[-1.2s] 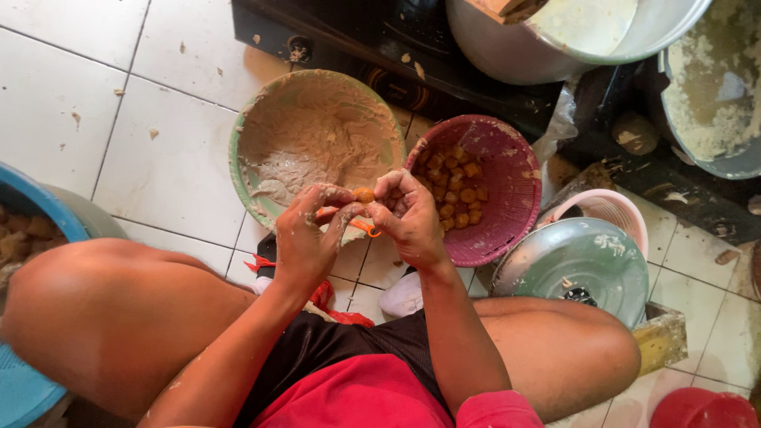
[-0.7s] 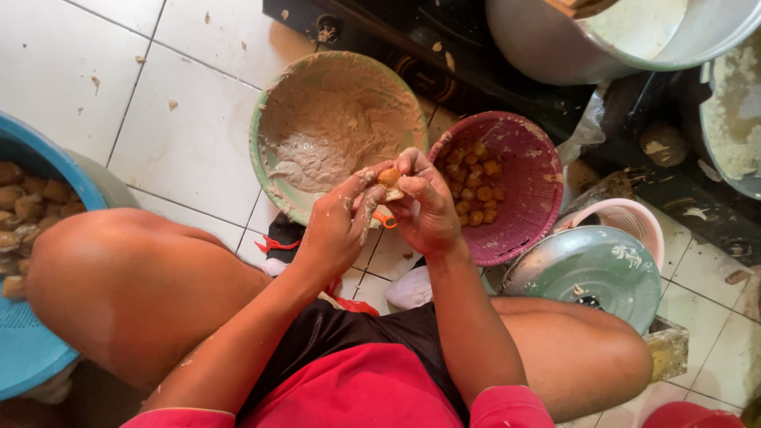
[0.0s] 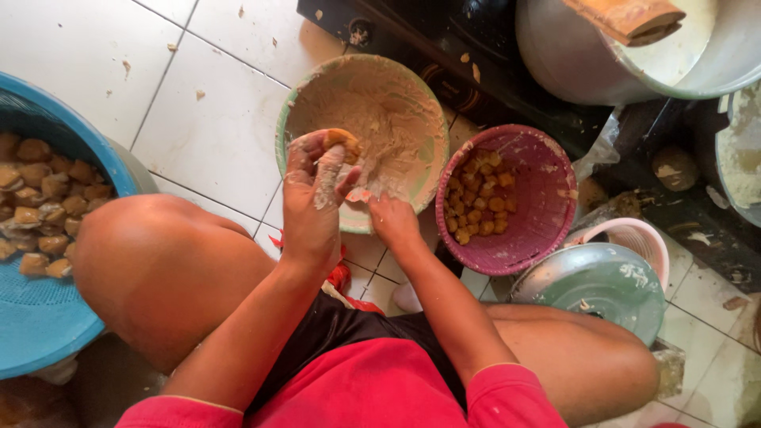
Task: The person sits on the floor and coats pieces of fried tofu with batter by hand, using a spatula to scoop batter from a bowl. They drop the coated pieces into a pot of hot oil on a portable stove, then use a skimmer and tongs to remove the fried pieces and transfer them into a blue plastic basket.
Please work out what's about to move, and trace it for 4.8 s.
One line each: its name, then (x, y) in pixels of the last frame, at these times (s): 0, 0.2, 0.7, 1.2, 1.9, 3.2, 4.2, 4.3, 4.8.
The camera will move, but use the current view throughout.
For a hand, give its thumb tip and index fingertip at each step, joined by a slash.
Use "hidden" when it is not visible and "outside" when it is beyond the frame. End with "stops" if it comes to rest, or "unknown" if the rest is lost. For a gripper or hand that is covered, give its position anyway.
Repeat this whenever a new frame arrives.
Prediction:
orange plastic spatula: (360, 196) (347, 208) (370, 166) (452, 164) (471, 153) (457, 184) (391, 206) (397, 205) (417, 219)
fried tofu piece: (341, 144) (313, 139) (329, 160) (393, 191) (412, 198) (385, 145) hidden hidden hidden
left hand: (331, 149)/(331, 136) (302, 148)/(300, 134) (319, 159)/(326, 153) (385, 199)/(381, 185) (401, 198)/(404, 198) (400, 165)/(378, 106) outside outside (383, 241)/(391, 187)
right hand: (379, 210)/(378, 205) (364, 219)/(363, 220) (376, 200)/(375, 203) (392, 205)/(407, 196) (425, 197)/(423, 188) (450, 193)/(454, 184) (380, 235)/(387, 220) (383, 222)/(395, 217) (450, 232)/(458, 226)

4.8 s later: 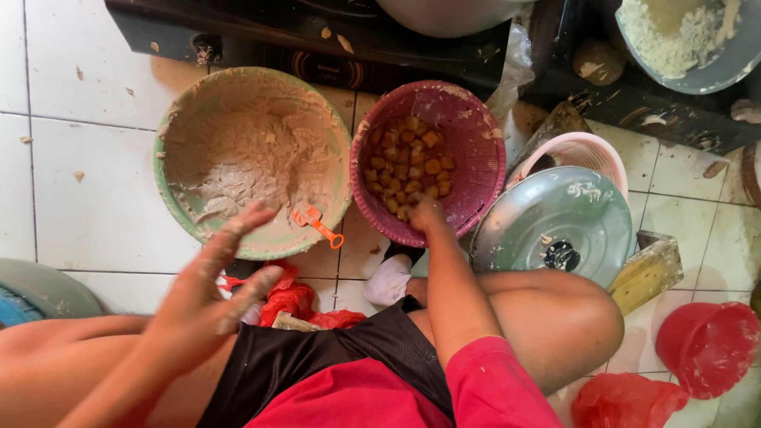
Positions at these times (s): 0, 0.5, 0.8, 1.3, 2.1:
orange plastic spatula: (314, 222) (314, 222) (310, 214) (307, 205) (282, 226)
fried tofu piece: hidden (378, 173) (268, 196) (185, 206) (155, 188)
left hand: (275, 270)/(266, 208) (304, 233)/(308, 203) (285, 198)/(286, 183) (173, 192)/(185, 174) (131, 172)/(159, 156)
right hand: (401, 205)/(408, 195) (378, 184)/(383, 164) (290, 219)/(288, 197) (340, 219)/(329, 202) (297, 230)/(283, 224)

